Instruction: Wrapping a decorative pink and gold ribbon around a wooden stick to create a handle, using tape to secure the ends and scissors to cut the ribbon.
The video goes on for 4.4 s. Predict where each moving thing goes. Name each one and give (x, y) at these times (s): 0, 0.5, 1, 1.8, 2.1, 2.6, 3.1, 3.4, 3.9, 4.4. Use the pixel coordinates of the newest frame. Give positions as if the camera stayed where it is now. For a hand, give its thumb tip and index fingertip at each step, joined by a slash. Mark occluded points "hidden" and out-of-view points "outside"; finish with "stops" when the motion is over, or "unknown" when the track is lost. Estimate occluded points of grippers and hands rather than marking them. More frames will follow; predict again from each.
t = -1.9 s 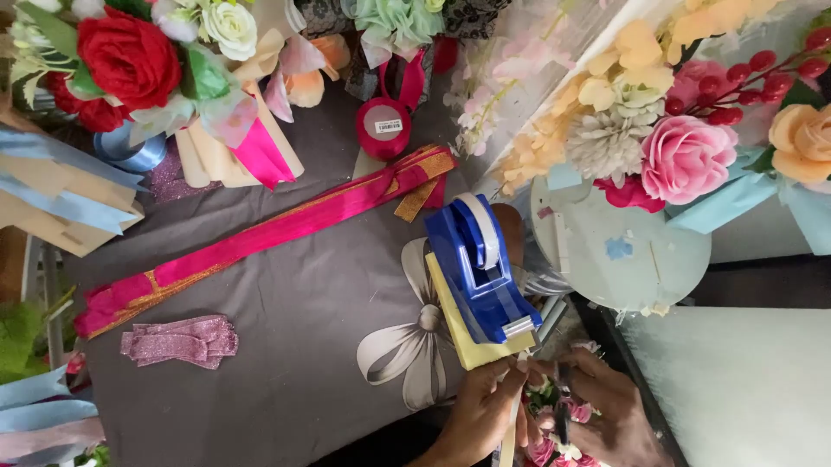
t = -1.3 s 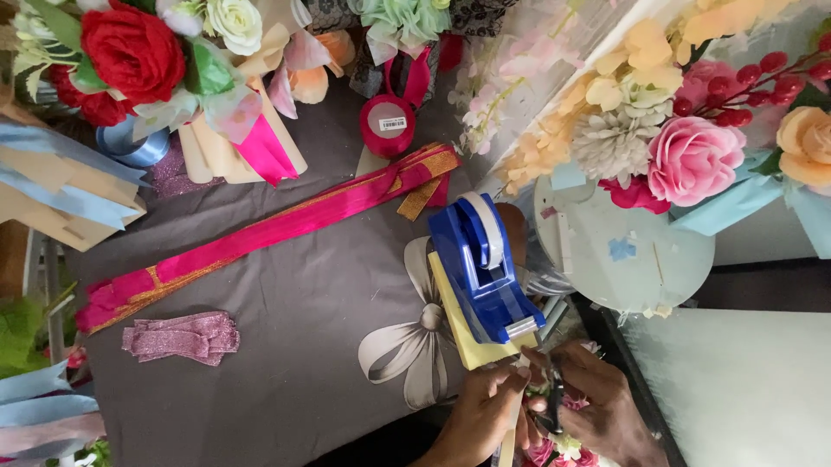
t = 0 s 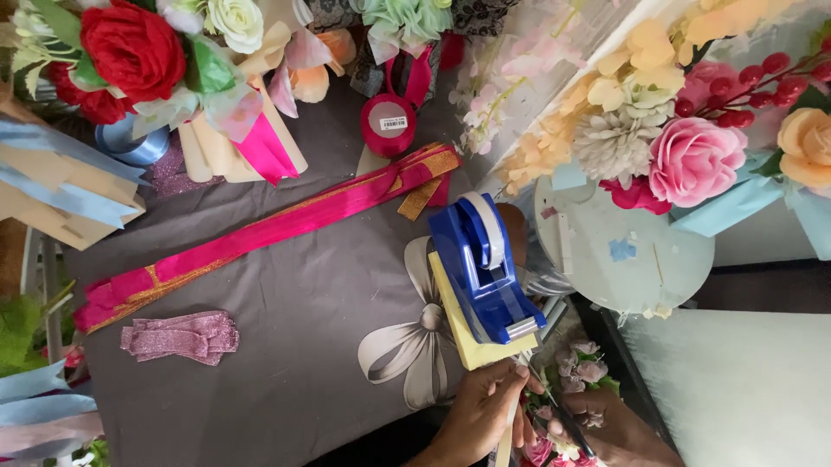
black-handled scissors: (560, 407) (568, 413) (572, 399) (569, 401) (562, 417) (557, 411) (556, 410) (569, 416) (551, 400) (540, 388)
left hand: (529, 367)/(540, 396) (527, 365)/(542, 394) (524, 362)/(539, 392) (523, 368)/(538, 400) (526, 366)/(539, 400) (525, 366)/(534, 399) (524, 365)/(533, 400) (525, 370)/(538, 404) (513, 362)/(537, 378) (517, 368)/(533, 385)
right hand: (543, 424)/(537, 432) (556, 430)/(560, 438) (542, 416)/(536, 362) (537, 407)/(550, 408) (549, 431)/(533, 417) (541, 425)/(539, 433) (543, 424)/(541, 435) (570, 429)/(546, 419) (543, 411)/(537, 402) (530, 399)/(528, 391)

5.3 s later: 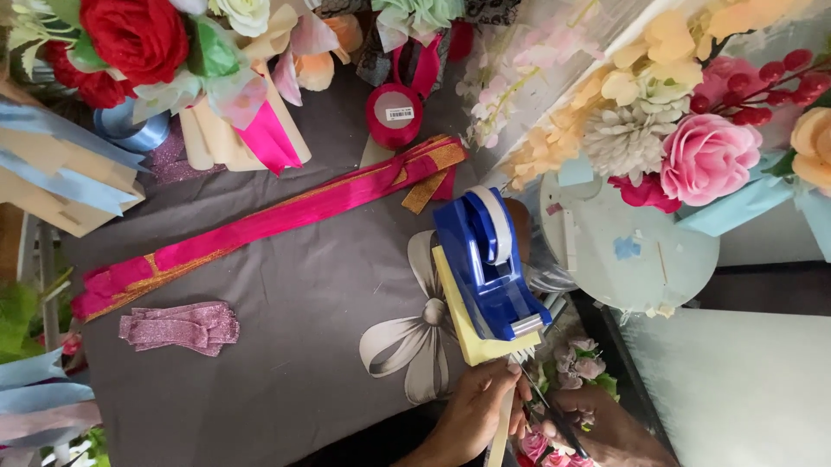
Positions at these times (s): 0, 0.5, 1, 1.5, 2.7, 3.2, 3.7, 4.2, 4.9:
black-handled scissors: (549, 410) (551, 411) (559, 416) (562, 400) (544, 417) (544, 416) (544, 412) (569, 416) (524, 385)
left hand: (520, 363)/(526, 401) (521, 365)/(526, 400) (515, 360)/(526, 396) (514, 365)/(525, 393) (510, 365)/(518, 400) (512, 367)/(518, 401) (510, 365)/(518, 400) (511, 367)/(518, 400) (515, 371)/(507, 414)
right hand: (531, 424)/(525, 430) (535, 423)/(525, 433) (546, 438)/(544, 435) (535, 421)/(528, 366) (529, 430)/(534, 441) (527, 432)/(516, 430) (530, 430)/(526, 432) (555, 428)/(561, 440) (521, 405)/(525, 382)

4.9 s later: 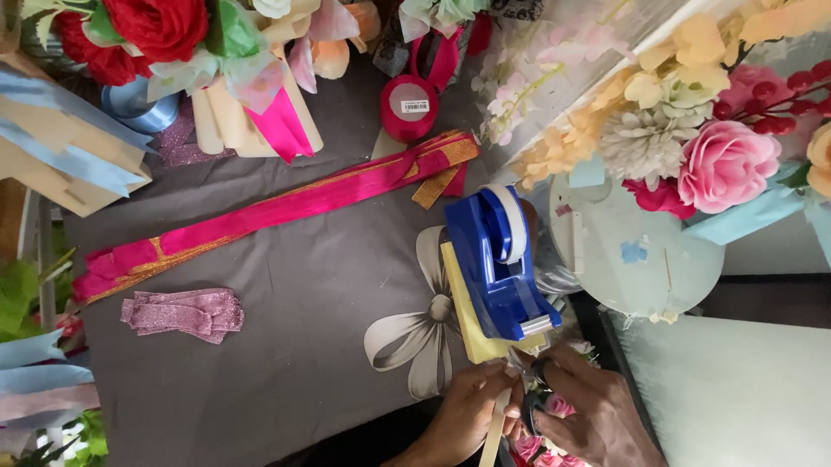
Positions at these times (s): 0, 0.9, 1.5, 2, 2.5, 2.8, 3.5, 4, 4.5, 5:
black-handled scissors: (531, 384) (536, 392) (529, 384) (546, 419) (543, 414) (543, 413) (556, 426) (555, 400) (524, 387) (541, 420)
left hand: (521, 370)/(512, 412) (513, 359)/(523, 394) (513, 365)/(525, 388) (514, 367)/(521, 400) (512, 366)/(518, 399) (512, 368)/(516, 400) (510, 364)/(519, 398) (509, 365)/(521, 396) (507, 369)/(516, 393) (507, 367)/(518, 404)
right hand: (528, 404)/(531, 382) (525, 409)/(523, 393) (519, 398)/(524, 381) outside/(551, 405) (527, 429)/(517, 429) (532, 428)/(518, 430) (557, 418)/(552, 431) (529, 430)/(519, 369) (525, 412)/(524, 382) (550, 454)/(555, 409)

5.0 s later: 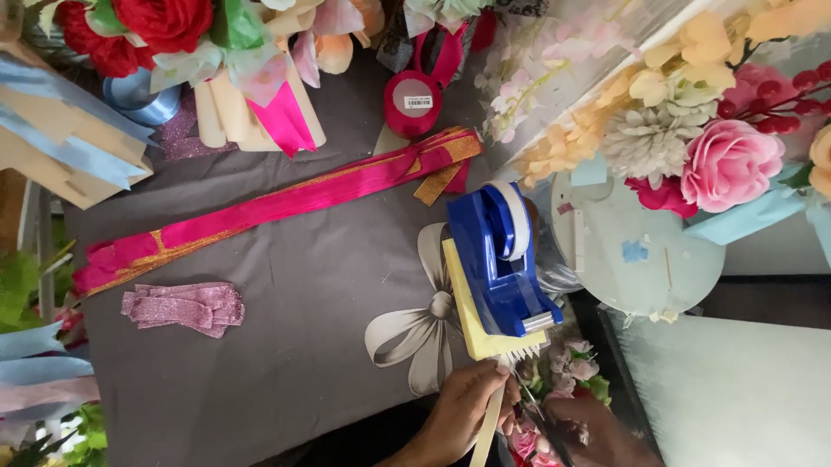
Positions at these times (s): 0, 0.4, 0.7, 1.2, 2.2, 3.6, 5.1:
black-handled scissors: (540, 418) (535, 416) (535, 414) (546, 427) (520, 387) (531, 413) (510, 386)
left hand: (507, 364)/(517, 401) (505, 367)/(514, 402) (505, 367)/(513, 403) (506, 372)/(513, 407) (505, 361)/(510, 395) (502, 369)/(508, 399) (498, 363)/(494, 406)
right hand: (548, 451)/(554, 407) (523, 431)/(514, 429) (522, 431)/(509, 426) (540, 447)/(529, 438) (520, 405)/(519, 384) (517, 433)/(513, 431) (507, 415)/(505, 376)

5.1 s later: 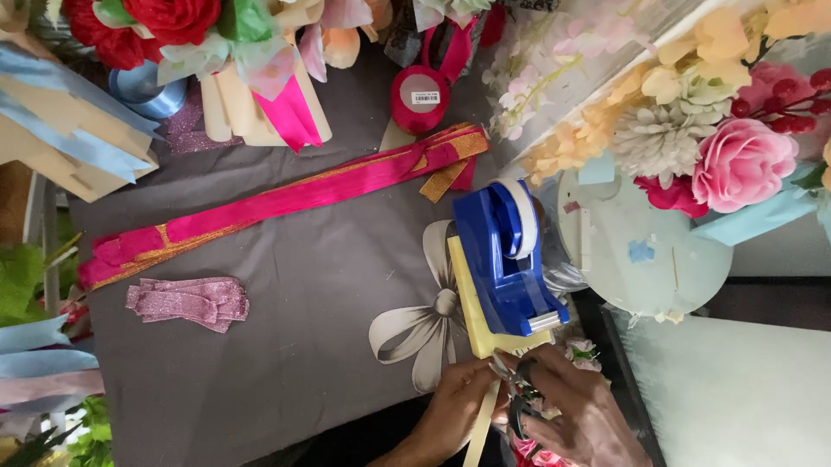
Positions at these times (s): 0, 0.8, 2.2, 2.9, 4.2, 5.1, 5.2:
black-handled scissors: (515, 387) (538, 424) (548, 428) (509, 389) (530, 415) (540, 423) (545, 426)
cream tape roll: (482, 424) (480, 430) (472, 428) (474, 427) (472, 428) stops
left hand: (504, 363)/(500, 406) (505, 367)/(516, 401) (498, 369)/(508, 401) (496, 371)/(494, 403) (497, 371)/(504, 402) stops
right hand: (513, 416)/(510, 376) (534, 435)/(520, 431) (539, 440)/(531, 442) (509, 418)/(506, 383) (514, 431)/(508, 434) (531, 440)/(523, 441) (545, 458)/(531, 424)

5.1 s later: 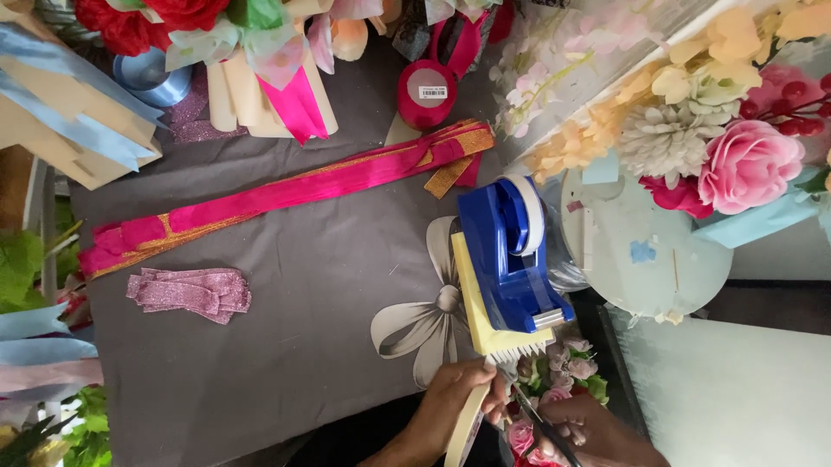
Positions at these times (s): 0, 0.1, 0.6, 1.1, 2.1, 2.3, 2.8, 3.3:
black-handled scissors: (539, 420) (544, 423) (527, 403) (501, 381) (525, 413) (527, 412) (522, 412) (401, 344)
cream tape roll: (466, 424) (466, 423) (468, 422) (467, 423) (468, 426) (469, 425) (464, 426) (236, 427)
left hand: (494, 368)/(506, 398) (495, 365)/(503, 395) (492, 366)/(506, 394) (486, 363)/(488, 392) (492, 372)/(499, 402) (492, 369)/(497, 402) (487, 414)/(480, 432) (225, 382)/(253, 392)
right hand: (530, 437)/(521, 438) (544, 455)/(529, 421) (503, 422)/(504, 396) (503, 401)/(507, 383) (512, 427)/(511, 434) (511, 429)/(509, 433) (531, 441)/(527, 418) (399, 370)/(432, 360)

